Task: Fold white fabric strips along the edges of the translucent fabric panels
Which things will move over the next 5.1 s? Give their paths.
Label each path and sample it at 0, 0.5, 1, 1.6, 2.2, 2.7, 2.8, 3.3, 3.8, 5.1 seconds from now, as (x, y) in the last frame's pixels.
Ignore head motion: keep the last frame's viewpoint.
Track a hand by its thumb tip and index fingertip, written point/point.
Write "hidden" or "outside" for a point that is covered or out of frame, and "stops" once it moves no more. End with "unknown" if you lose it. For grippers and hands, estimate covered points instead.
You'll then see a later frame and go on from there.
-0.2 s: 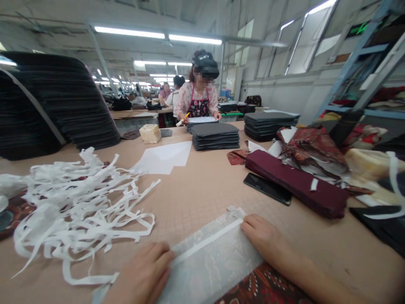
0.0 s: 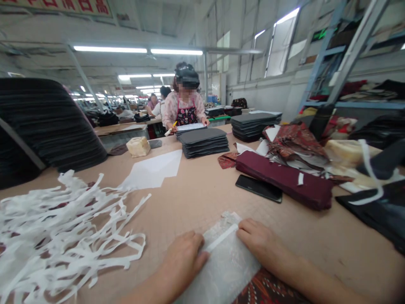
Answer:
patterned fabric panel with translucent backing: (221, 270) (232, 272) (229, 274) outside (176, 296) outside outside outside outside outside
white fabric strip: (215, 243) (233, 224) hidden hidden hidden hidden hidden hidden hidden hidden
left hand: (201, 252)/(201, 249) (228, 232)/(231, 234) (210, 254)/(218, 245) outside outside outside outside outside outside outside
right hand: (245, 234)/(242, 241) (241, 230)/(237, 235) (239, 234)/(232, 232) (222, 243)/(217, 252) outside outside outside outside outside (197, 279)/(185, 278)

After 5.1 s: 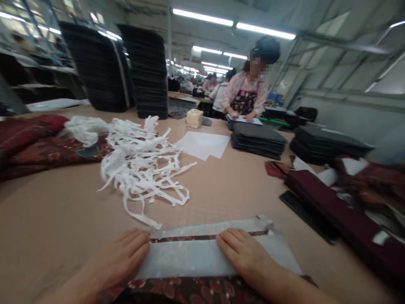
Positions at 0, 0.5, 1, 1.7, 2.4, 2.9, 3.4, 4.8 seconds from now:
patterned fabric panel with translucent backing: (206, 257) (242, 256) (255, 261) (258, 267) (224, 241) (199, 260) (196, 252) (206, 235)
pile of white fabric strips: (142, 163) (142, 163) (142, 163) (142, 163) (142, 163) (142, 163) (142, 163) (145, 172)
left hand: (140, 253)/(151, 251) (240, 239)/(242, 240) (267, 238)/(272, 234) (266, 236)/(268, 233) (211, 274)/(212, 271) unknown
right hand: (229, 251)/(218, 244) (283, 239)/(271, 235) (280, 232)/(273, 232) (271, 223)/(270, 222) (262, 249)/(253, 237) (222, 250)/(209, 250) (213, 239)/(208, 245) (189, 178)/(187, 182)

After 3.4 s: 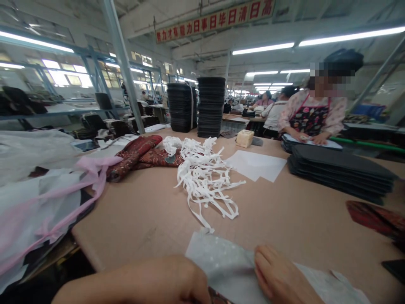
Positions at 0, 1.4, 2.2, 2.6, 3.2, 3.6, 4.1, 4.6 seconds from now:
patterned fabric panel with translucent backing: (240, 272) (256, 255) (274, 257) stops
white fabric strip: hidden hidden (302, 197) (316, 199) (299, 198) (297, 194) (342, 174) (300, 212)
pile of white fabric strips: (206, 177) (206, 180) (200, 168) (206, 167) stops
right hand: (262, 266)/(255, 270) (238, 194)/(236, 197) (331, 207)/(330, 214) (328, 201)/(326, 209) (326, 199)/(327, 209) (329, 201)/(332, 208) outside (306, 215)/(301, 219)

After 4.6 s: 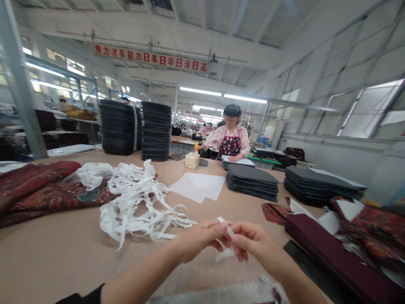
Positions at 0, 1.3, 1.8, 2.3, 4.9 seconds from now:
patterned fabric panel with translucent backing: (215, 296) (215, 296) outside outside outside
white fabric strip: (227, 232) (209, 253) outside outside (203, 302)
left hand: (228, 223)/(236, 234) (157, 233)/(155, 234) outside outside outside

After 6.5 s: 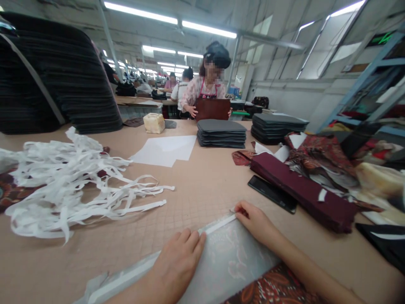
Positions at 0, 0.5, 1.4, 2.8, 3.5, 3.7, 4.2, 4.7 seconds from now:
patterned fabric panel with translucent backing: (218, 266) (221, 267) (194, 275) (226, 262) (174, 295) (187, 281) (155, 297) outside
white fabric strip: (202, 232) (205, 230) (181, 246) (182, 240) hidden hidden hidden hidden
left hand: (193, 250)/(205, 238) (193, 248)/(205, 238) (130, 281)/(136, 275) (221, 230)/(226, 225) (110, 290)/(126, 283) (108, 302)/(118, 293) outside outside/(78, 302)
right hand: (240, 213)/(237, 214) (241, 213)/(237, 213) (245, 224)/(236, 225) (239, 223)/(234, 220) (211, 235)/(204, 243) (141, 289)/(127, 292) (116, 301)/outside (109, 273)/(93, 289)

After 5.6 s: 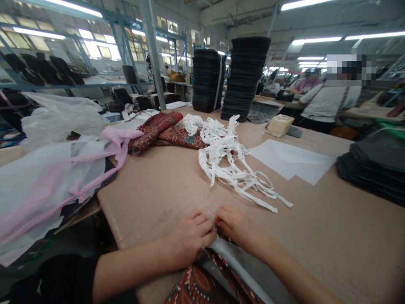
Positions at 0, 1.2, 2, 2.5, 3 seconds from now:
patterned fabric panel with translucent backing: (234, 277) outside outside outside outside
right hand: (221, 220)/(217, 227) outside outside outside outside

